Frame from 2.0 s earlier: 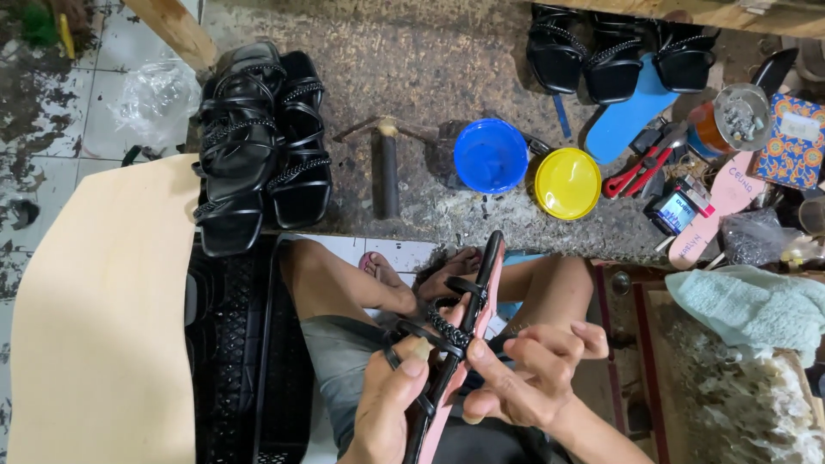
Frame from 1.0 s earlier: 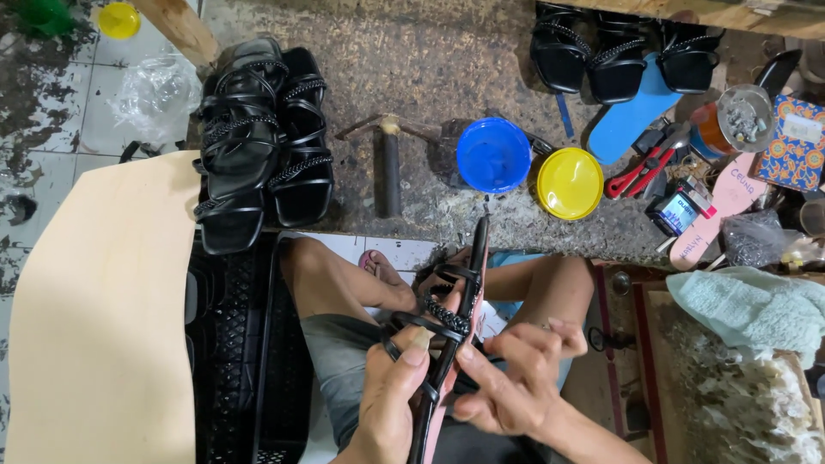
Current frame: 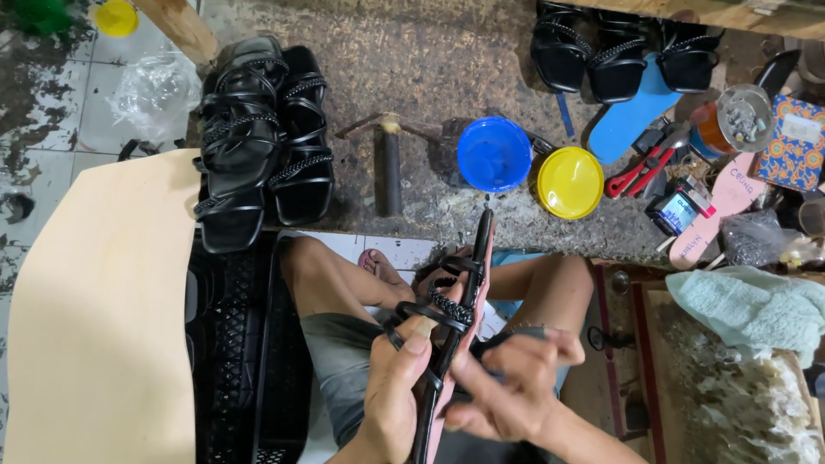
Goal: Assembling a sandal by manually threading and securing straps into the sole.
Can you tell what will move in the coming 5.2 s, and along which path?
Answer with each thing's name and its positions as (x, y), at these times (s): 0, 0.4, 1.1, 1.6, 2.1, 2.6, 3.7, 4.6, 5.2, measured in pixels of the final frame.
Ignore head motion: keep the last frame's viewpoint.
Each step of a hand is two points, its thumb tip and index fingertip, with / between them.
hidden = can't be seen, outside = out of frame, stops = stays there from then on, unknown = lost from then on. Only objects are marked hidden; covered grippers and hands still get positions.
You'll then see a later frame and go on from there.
black strappy sandal with pink underside: (451, 333) (439, 325) (421, 302) (451, 314) (458, 312) (456, 309) (406, 269) (455, 278) (464, 288)
left hand: (424, 339)/(460, 285) (418, 314)/(446, 271) (389, 288)/(430, 250) (427, 308)/(433, 347) (435, 308)/(475, 290) (432, 305)/(467, 260) (365, 269)/(388, 235) (387, 271)/(439, 242) (408, 261)/(472, 251)
right hand: (454, 422)/(455, 356) (461, 394)/(446, 346) (526, 242)/(501, 227) (461, 417)/(439, 356) (469, 450)/(448, 378) (469, 459)/(443, 398) (498, 200)/(486, 207) (467, 450)/(425, 396) (459, 409)/(443, 329)

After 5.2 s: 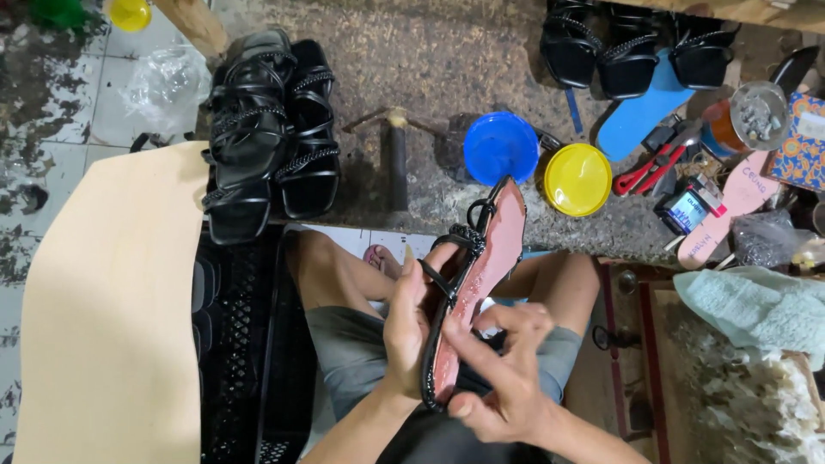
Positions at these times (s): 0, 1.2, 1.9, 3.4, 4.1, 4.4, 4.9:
black strappy sandal with pink underside: (469, 284) (467, 291) (465, 294) (427, 305) (383, 283) (418, 310) (450, 355)
left hand: (414, 256)/(478, 247) (414, 252)/(466, 247) (418, 254)/(463, 252) (387, 248)/(435, 268) (383, 281)/(381, 276) (425, 310)/(386, 243) (470, 368)/(439, 286)
right hand: (462, 404)/(448, 324) (435, 421)/(418, 345) (427, 443)/(419, 356) (534, 298)/(567, 250) (486, 194)/(502, 152) (498, 195)/(508, 185) (471, 395)/(446, 328)

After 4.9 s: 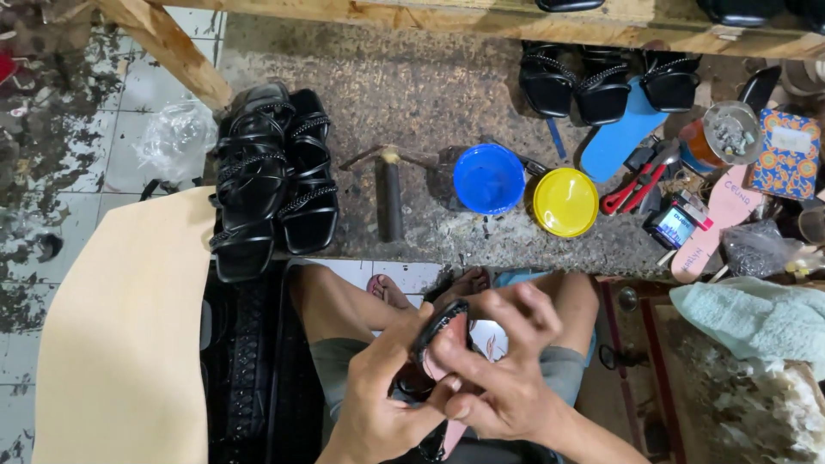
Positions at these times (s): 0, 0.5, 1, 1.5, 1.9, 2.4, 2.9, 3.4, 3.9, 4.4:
black strappy sandal with pink underside: (441, 374) (448, 378) (425, 375) (420, 372) (445, 383) (446, 391) (445, 395) (439, 387) (438, 375) (453, 382)
left hand: (460, 385)/(427, 309) (467, 391)/(443, 316) (438, 360)/(421, 292) (434, 361)/(423, 289) (445, 389)/(450, 307) (445, 406)/(459, 335) (451, 413)/(466, 318) (412, 359)/(418, 377) (412, 365)/(440, 342) (431, 385)/(457, 359)
right hand: (460, 410)/(435, 347) (462, 417)/(452, 338) (499, 265)/(503, 238) (496, 221)/(491, 224) (474, 398)/(454, 332) (502, 425)/(484, 344) (495, 409)/(474, 336) (502, 327)/(525, 253) (457, 444)/(455, 371) (476, 407)/(479, 337)

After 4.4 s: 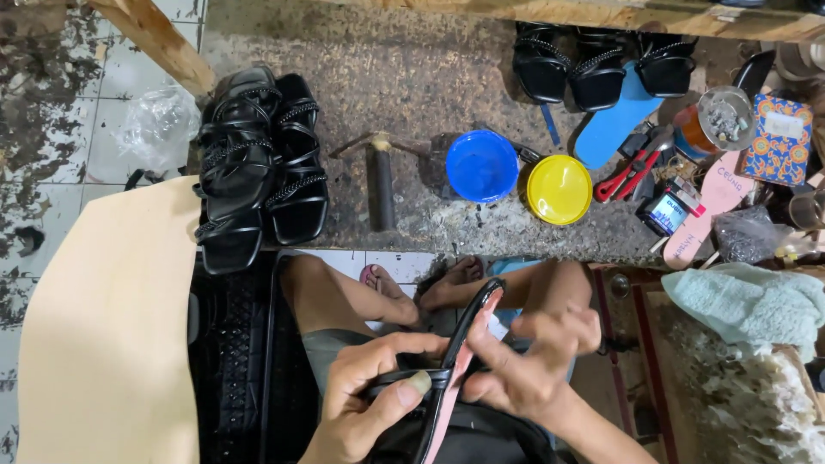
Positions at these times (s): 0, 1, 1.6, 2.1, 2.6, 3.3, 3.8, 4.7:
black strappy sandal with pink underside: (447, 374) (453, 373) (452, 373) (447, 371) (427, 356) (424, 347) (444, 364) (435, 349)
left hand: (424, 378)/(451, 351) (430, 376)/(454, 343) (429, 377)/(452, 367) (427, 378)/(390, 411) (400, 348)/(421, 322) (394, 328)/(364, 365) (419, 361)/(449, 335) (348, 383)/(382, 342)
right hand: (470, 398)/(473, 328) (475, 396)/(474, 333) (472, 418)/(467, 366) (481, 430)/(468, 372) (506, 293)/(506, 261) (517, 335)/(482, 309) (478, 417)/(455, 362) (517, 277)/(538, 202)

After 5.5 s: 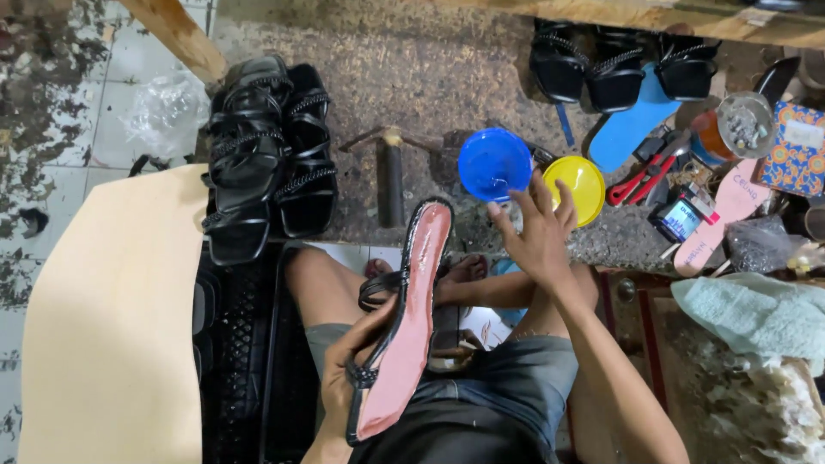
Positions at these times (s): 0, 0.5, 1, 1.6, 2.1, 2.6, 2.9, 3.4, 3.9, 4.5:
black strappy sandal with pink underside: (405, 322) (458, 344) (462, 347) (459, 338) (458, 334) (445, 330) (427, 322) (425, 308) (447, 318) (456, 320)
left hand: (370, 341)/(395, 301) (461, 401)/(449, 356) (413, 416)/(446, 364) (429, 399)/(444, 359) (423, 399)/(441, 345) (432, 387)/(433, 327) (414, 348)/(418, 305) (407, 326)/(415, 288) (435, 371)/(431, 311) (443, 381)/(443, 315)
right hand: (493, 214)/(506, 196) (478, 416)/(462, 342) (480, 420)/(465, 351) (480, 453)/(453, 425) outside/(452, 401) outside/(441, 397) (482, 222)/(495, 189) (502, 236)/(482, 231) (475, 439)/(457, 353) (469, 452)/(450, 385)

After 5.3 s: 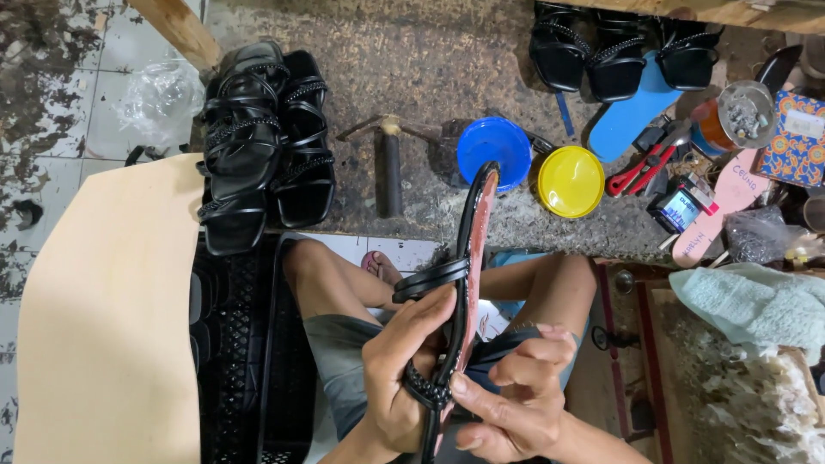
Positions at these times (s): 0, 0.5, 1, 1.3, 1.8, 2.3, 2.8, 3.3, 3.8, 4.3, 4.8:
black strappy sandal with pink underside: (459, 309) (453, 313) (437, 302) (433, 297) (440, 286) (461, 306) (462, 307) (468, 309) (468, 306) (462, 295) (459, 294)
left hand: (450, 354)/(451, 298) (459, 347)/(452, 292) (423, 325)/(436, 275) (433, 312)/(426, 269) (440, 305)/(432, 258) (453, 335)/(462, 281) (451, 333)/(459, 284) (460, 331)/(469, 282) (459, 329)/(469, 282) (452, 312)/(460, 265) (456, 309)/(457, 267)
right hand: (474, 435)/(452, 381) (457, 429)/(453, 366) (442, 424)/(445, 368) (479, 186)/(498, 162) (524, 325)/(496, 288) (475, 432)/(452, 383) (474, 448)/(445, 406) (478, 449)/(459, 386) (493, 451)/(464, 383) (458, 457)/(440, 388) (472, 411)/(463, 338)

